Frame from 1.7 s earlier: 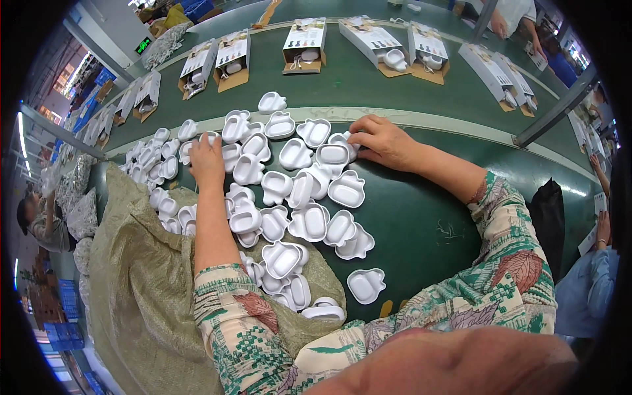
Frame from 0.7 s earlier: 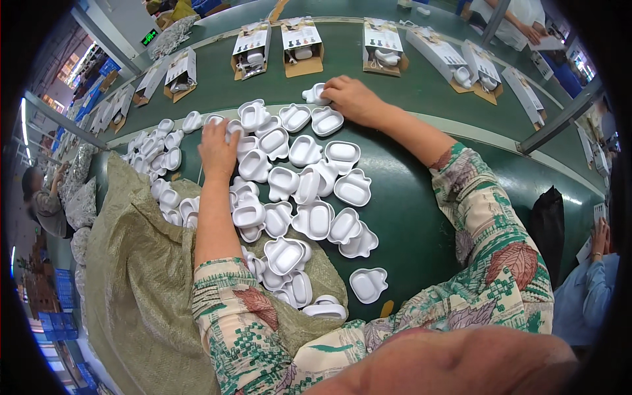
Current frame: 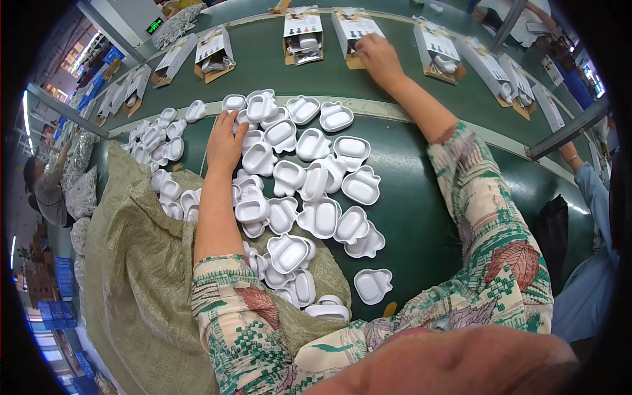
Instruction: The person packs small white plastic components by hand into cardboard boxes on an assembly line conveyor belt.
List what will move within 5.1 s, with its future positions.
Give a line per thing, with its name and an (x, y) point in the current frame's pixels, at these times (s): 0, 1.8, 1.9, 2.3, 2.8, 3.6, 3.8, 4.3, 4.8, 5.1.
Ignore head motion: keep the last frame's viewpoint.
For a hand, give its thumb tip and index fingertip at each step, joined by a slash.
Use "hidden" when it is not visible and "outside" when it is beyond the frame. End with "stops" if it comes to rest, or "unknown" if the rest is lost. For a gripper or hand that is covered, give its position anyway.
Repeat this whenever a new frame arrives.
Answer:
white plastic component: (352, 150) (329, 61) (330, 56) (349, 57) (349, 57) (349, 57) hidden hidden hidden hidden
white plastic component: (303, 109) (303, 109) (303, 109) (303, 109) (301, 109) (350, 40) (363, 50) stops
white plastic component: (312, 145) (312, 145) (312, 145) (312, 145) (312, 145) (312, 145) (312, 145) (325, 124) (358, 69) (401, 66)
white plastic component: (331, 173) (331, 173) (331, 173) (331, 173) (331, 173) (331, 173) (331, 173) (331, 173) (331, 173) (333, 140)
white plastic component: (361, 186) (361, 186) (361, 186) (361, 186) (361, 186) (361, 186) (361, 186) (361, 186) (361, 186) (350, 154)
white plastic component: (351, 224) (351, 224) (351, 224) (351, 224) (351, 224) (351, 224) (351, 224) (351, 224) (351, 224) (353, 188)
left hand: (246, 124)/(234, 111) (240, 130)/(232, 116) (241, 129)/(232, 116) (238, 132)/(229, 118) (237, 134)/(228, 121) (241, 127)/(233, 113) (237, 132)/(228, 119) (257, 130)/(251, 114) (336, 183)/(348, 147) (360, 181)/(364, 145)
right hand: (360, 53)/(358, 47) (342, 67)/(342, 65) (342, 61)/(341, 59) (327, 98)/(318, 90) (315, 118)/(315, 113) (352, 41)/(352, 39) (326, 104)/(316, 99) (337, 138)/(336, 124) (371, 80)/(375, 74) (384, 93)/(384, 85)

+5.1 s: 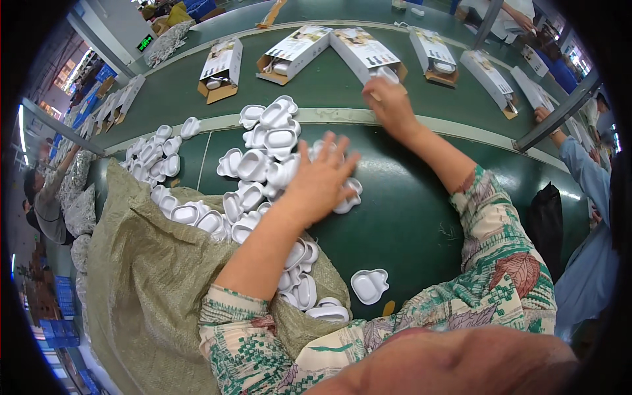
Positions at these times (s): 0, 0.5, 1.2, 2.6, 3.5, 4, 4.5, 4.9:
white plastic component: (324, 151) (339, 103) stops
white plastic component: (341, 163) (332, 155) (365, 66) (456, 90) hidden hidden hidden hidden
white plastic component: (284, 107) (284, 107) (284, 107) (349, 113) (355, 95) (381, 84) (399, 78) (414, 78)
white plastic component: hidden (293, 188) (293, 190) (293, 190) (293, 190) (293, 190) (293, 190) (333, 166)
left hand: (351, 189)/(353, 155) (294, 143)/(283, 133) (290, 142)/(281, 133) unknown
right hand: (371, 103)/(370, 96) (348, 164)/(348, 159) (361, 86)/(362, 77) (353, 124)/(356, 118) (362, 102)/(364, 99) (376, 96)/(377, 93) (381, 93)/(382, 91) (382, 95)/(384, 93)

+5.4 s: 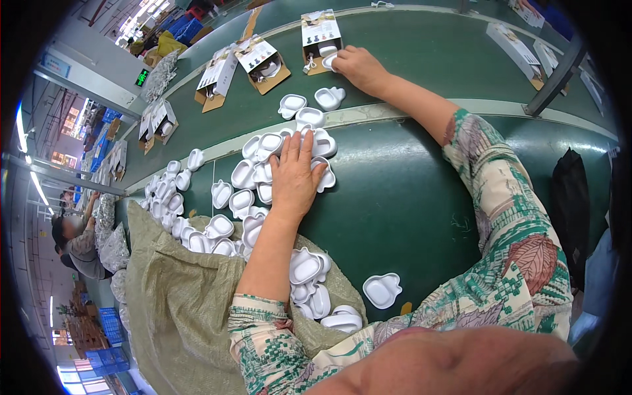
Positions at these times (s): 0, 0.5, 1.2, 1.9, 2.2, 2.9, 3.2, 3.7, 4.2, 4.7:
white plastic component: (329, 98) (367, 93) (344, 46) (412, 51) (412, 51) (412, 51) (412, 51) hidden hidden hidden
white plastic component: (331, 62) (463, 64) (463, 64) (463, 64) (463, 64) (463, 64) hidden hidden hidden hidden
white plastic component: (292, 106) (292, 106) (292, 106) (399, 99) (340, 70) (357, 74) stops
white plastic component: (310, 118) (310, 118) (310, 118) (310, 118) (310, 118) (306, 122) (314, 86) (340, 59) stops
white plastic component: hidden hidden hidden (315, 143) (315, 143) (289, 161) (285, 150) (285, 150) (297, 113) (323, 59)
right hand: (339, 70)/(337, 68) (367, 98)/(371, 92) (349, 51)/(349, 47) (416, 104)/(416, 96) (360, 69)/(362, 66) (324, 123)/(324, 118) (328, 91)/(327, 85) (311, 108)/(305, 99) (318, 109)/(320, 104) (324, 57)/(327, 51)

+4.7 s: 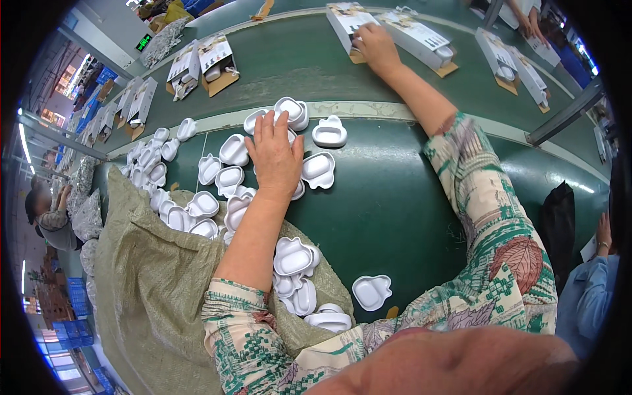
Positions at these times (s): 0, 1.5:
white plastic component: (357, 40) (483, 54)
white plastic component: (330, 132) (329, 45)
right hand: (354, 41)/(357, 37) (340, 44)/(340, 37)

